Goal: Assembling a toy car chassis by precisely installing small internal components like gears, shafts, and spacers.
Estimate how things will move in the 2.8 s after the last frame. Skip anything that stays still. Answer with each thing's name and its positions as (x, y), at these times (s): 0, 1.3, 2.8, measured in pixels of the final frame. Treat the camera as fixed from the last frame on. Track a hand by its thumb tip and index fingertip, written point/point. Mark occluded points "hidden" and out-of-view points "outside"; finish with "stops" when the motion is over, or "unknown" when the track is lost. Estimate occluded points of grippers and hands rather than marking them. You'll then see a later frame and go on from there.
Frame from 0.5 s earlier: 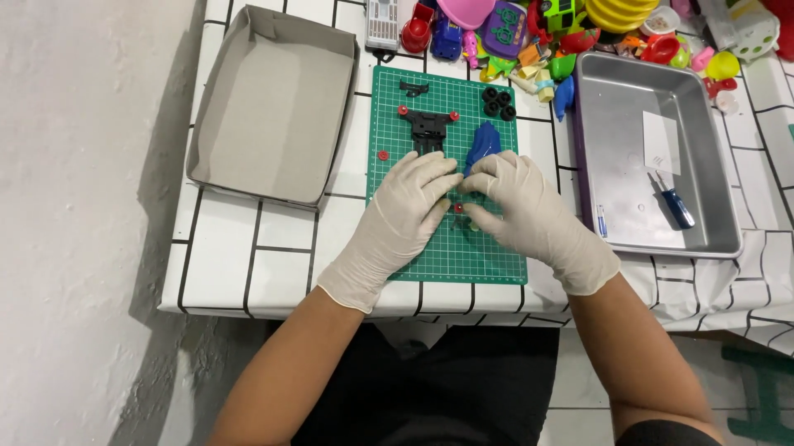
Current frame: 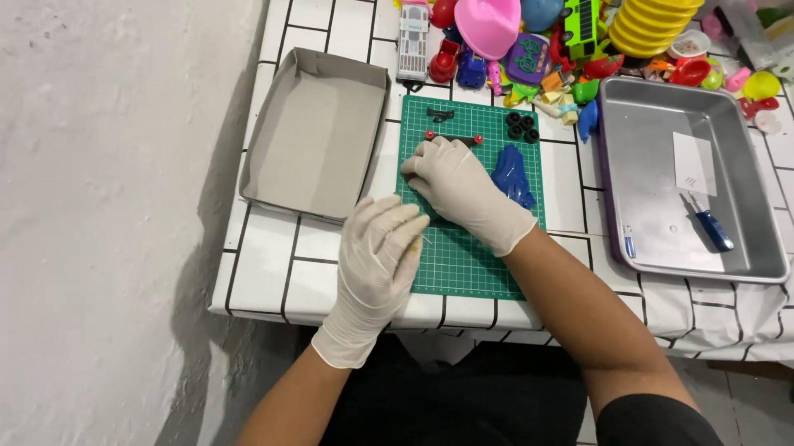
left hand: (419, 235)/(427, 221) (429, 237)/(425, 238) (424, 238)/(422, 223)
right hand: (413, 183)/(410, 177) (430, 243)/(423, 231) (430, 231)/(427, 221)

